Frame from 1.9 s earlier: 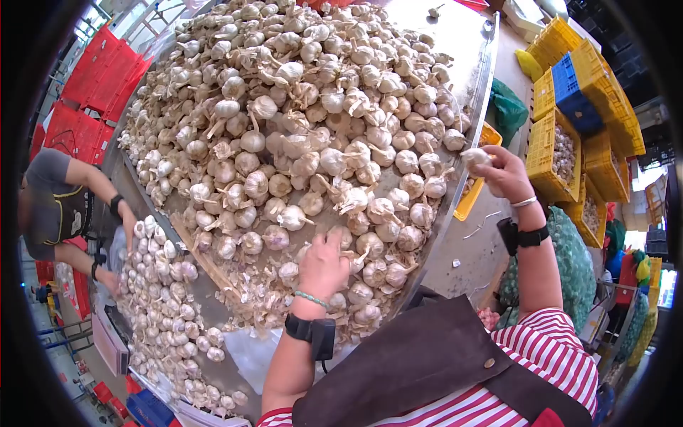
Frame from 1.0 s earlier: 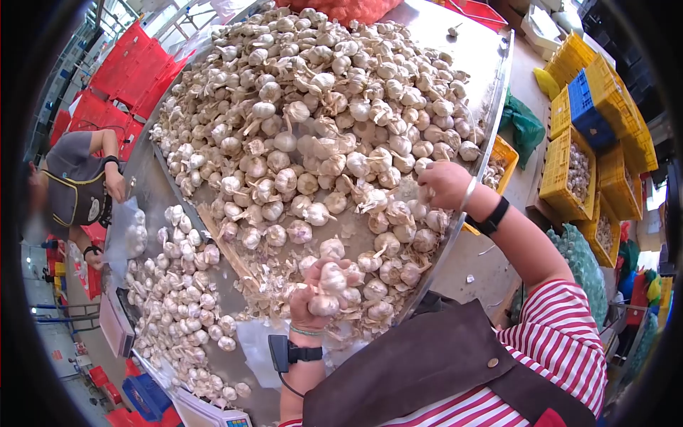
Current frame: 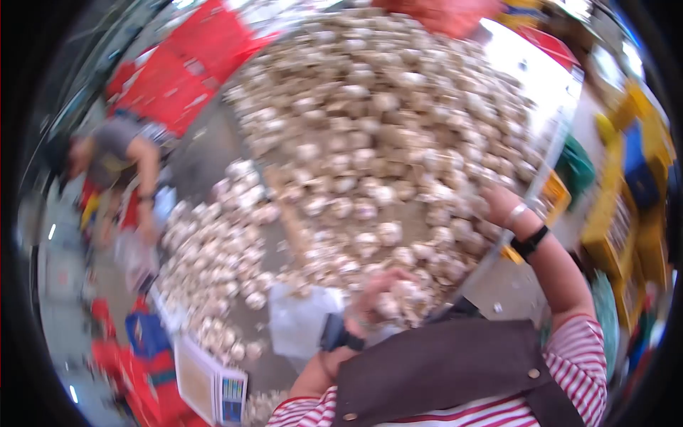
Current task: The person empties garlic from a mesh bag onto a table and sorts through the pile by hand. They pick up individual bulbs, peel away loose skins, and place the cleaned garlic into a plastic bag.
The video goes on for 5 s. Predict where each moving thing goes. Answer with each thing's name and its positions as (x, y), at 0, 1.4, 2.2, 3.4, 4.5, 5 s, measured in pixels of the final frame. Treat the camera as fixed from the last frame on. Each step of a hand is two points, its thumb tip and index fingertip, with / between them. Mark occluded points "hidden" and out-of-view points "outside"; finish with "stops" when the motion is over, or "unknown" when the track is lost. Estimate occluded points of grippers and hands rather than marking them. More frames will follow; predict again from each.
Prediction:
garlic bulb: hidden hidden hidden hidden (332, 292) (334, 312)
left hand: (394, 284)/(411, 281) (256, 269)/(232, 260) (278, 210)/(261, 192) (389, 244)/(392, 227) (312, 231)/(332, 219) (314, 303)/(313, 299)
right hand: (487, 207)/(486, 202) (437, 270)/(440, 269) (437, 267)/(438, 264) (446, 228)/(450, 215) (465, 189)/(469, 180) (460, 194)/(460, 186)

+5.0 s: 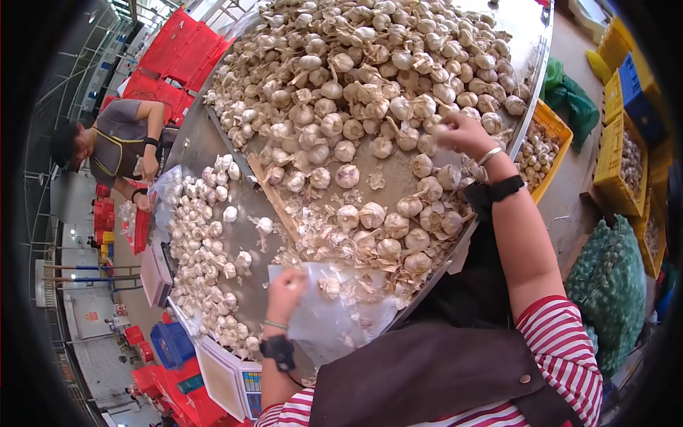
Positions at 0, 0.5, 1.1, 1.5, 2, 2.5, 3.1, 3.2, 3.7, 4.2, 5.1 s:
garlic bulb: (329, 287) (339, 288) (333, 328) (341, 313) hidden hidden hidden hidden hidden hidden hidden
garlic bulb: (441, 131) (424, 152) (404, 160) (305, 297) hidden hidden hidden hidden hidden hidden hidden
garlic bulb: hidden hidden hidden hidden (376, 214) (375, 212) (374, 208) (393, 217) (420, 194) (387, 231) (381, 312)
garlic bulb: hidden hidden hidden hidden hidden (421, 188) (422, 191) (414, 202) (538, 124) hidden hidden
garlic bulb: hidden hidden hidden hidden hidden hidden hidden hidden (445, 170) (445, 181) (373, 291)
left hand: (306, 281)/(305, 277) (342, 297)/(329, 278) (318, 312)/(337, 286) (340, 295)/(337, 270) (199, 270)/(201, 264) (377, 222)/(380, 209) (367, 191)/(369, 184) (394, 204)/(392, 192) (415, 195)/(412, 188) (380, 208)/(390, 210) (360, 268)/(413, 275)
right hand: (438, 137)/(439, 130) (432, 164)/(423, 154) (409, 174)/(400, 158) (319, 315)/(296, 284) (423, 154)/(421, 132) (450, 143)/(450, 126) (435, 191)/(418, 176) (431, 198)/(416, 187) (524, 133)/(532, 102) (453, 182)/(447, 165) (388, 303)/(381, 261)

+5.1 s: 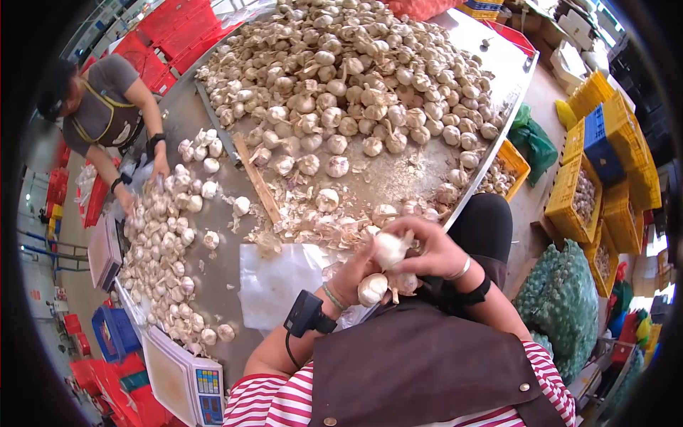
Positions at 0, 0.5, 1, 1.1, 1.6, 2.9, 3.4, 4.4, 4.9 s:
garlic bulb: (388, 250) (161, 213) hidden hidden hidden hidden hidden hidden hidden
handful of garlic bulbs: hidden hidden (373, 232) (370, 223) hidden (244, 278) (173, 200) hidden hidden
garlic bulb: hidden hidden hidden hidden hidden hidden hidden (400, 252) (547, 168)
left hand: (368, 234)/(409, 249) (181, 212)/(177, 208) (380, 243)/(382, 224) (376, 229)/(373, 215) (388, 227)/(391, 211) (216, 276)/(241, 260) (186, 221)/(179, 207) (409, 271)/(395, 238) (412, 238)/(419, 217)
right hand: (395, 268)/(387, 230) (454, 192)/(450, 178) (444, 198)/(442, 189) (443, 187)/(441, 178) (410, 211)/(406, 201) (396, 246)/(389, 214) (481, 207)/(482, 190) (443, 245)/(430, 219) (553, 164)/(532, 158)

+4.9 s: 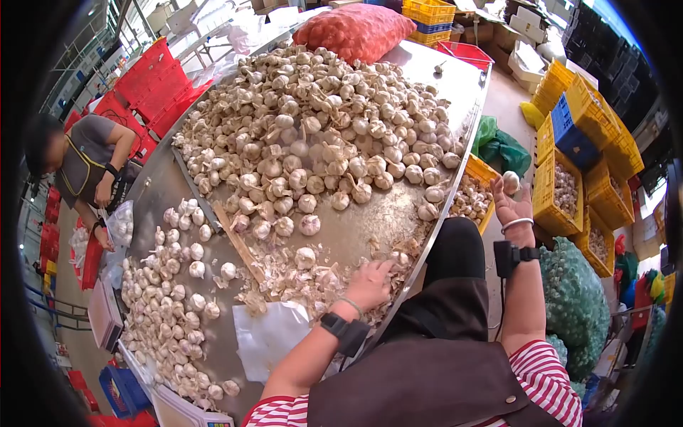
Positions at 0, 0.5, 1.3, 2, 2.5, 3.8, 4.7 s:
garlic bulb: (305, 257) (304, 257) (307, 270) (339, 353) hidden hidden hidden
left hand: (387, 280)/(390, 260) (301, 260)/(302, 259) (278, 272)/(298, 267) (286, 328)/(334, 319) (153, 347)/(154, 340) (169, 339)/(172, 334) (168, 275)/(168, 270)
right hand: (515, 177)/(494, 176) (402, 258)/(398, 254) (369, 287)/(370, 282) (314, 344)/(288, 325) (327, 285)/(317, 274) (296, 302)/(283, 298) (402, 242)/(399, 215)

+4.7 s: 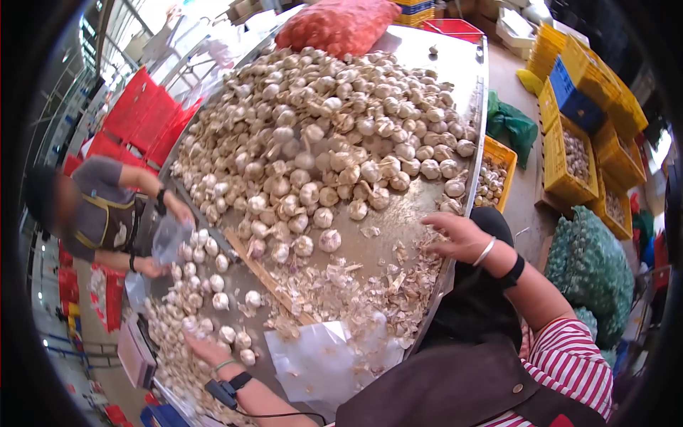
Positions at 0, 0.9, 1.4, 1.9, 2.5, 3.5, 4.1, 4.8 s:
garlic bulb: hidden hidden hidden hidden (386, 262) (371, 268) (483, 230) (458, 233)
garlic bulb with stem: hidden hidden hidden hidden (446, 227) (442, 221) (493, 257) (484, 274)
left hand: (192, 319)/(191, 313) (343, 150)/(314, 138) (351, 165)/(322, 146) (365, 215)/(337, 194) (384, 284)/(371, 259) (378, 275)/(365, 257) (465, 252)/(451, 225) (460, 238)/(453, 221)
right hand: (430, 251)/(423, 223) (363, 117)/(356, 91) (363, 125)/(363, 109) (383, 203)/(387, 185) (511, 153)/(500, 157) (445, 221)/(441, 211) (505, 221)/(477, 223) (483, 244)/(463, 245)

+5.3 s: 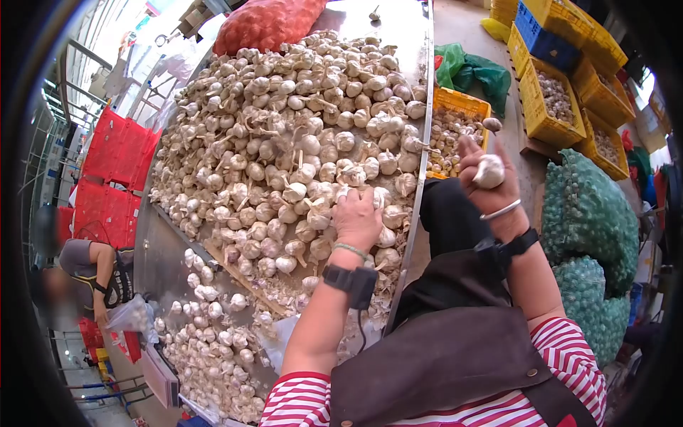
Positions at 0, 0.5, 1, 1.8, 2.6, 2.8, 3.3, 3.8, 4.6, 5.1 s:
garlic bulb with stem: (489, 171) (439, 228) (355, 329) hidden hidden hidden hidden hidden hidden hidden
garlic bulb: (378, 197) (362, 208) (337, 328) hidden hidden hidden hidden hidden hidden hidden
garlic bulb: hidden hidden hidden (352, 199) (316, 251) (283, 304) hidden hidden hidden hidden
garlic bulb: hidden hidden hidden (310, 220) (332, 312) (302, 319) hidden hidden hidden hidden
garlic bulb: hidden hidden hidden hidden hidden hidden (286, 191) (370, 218) hidden hidden
garlic bulb with stem: hidden hidden hidden hidden hidden hidden hidden (329, 228) (316, 311) (433, 306)
garlic bulb: hidden hidden hidden hidden hidden hidden hidden hidden (365, 224) (449, 321)
left hand: (380, 211)/(368, 195) (363, 215)/(357, 204) (313, 323)/(349, 302) (306, 235)/(291, 222) (294, 285)/(338, 267) (261, 300)/(288, 278) (221, 301)/(218, 298) (335, 235)/(320, 221) (317, 311)/(309, 297) (437, 317)/(422, 298)
right hand: (499, 140)/(463, 139) (447, 206)/(425, 202) (360, 341)/(334, 310) (355, 187)/(343, 187) (316, 261)/(314, 241) (290, 255)/(280, 235) (301, 194)/(285, 190) (355, 207)/(355, 211) (377, 237)/(368, 217) (444, 267)/(408, 286)

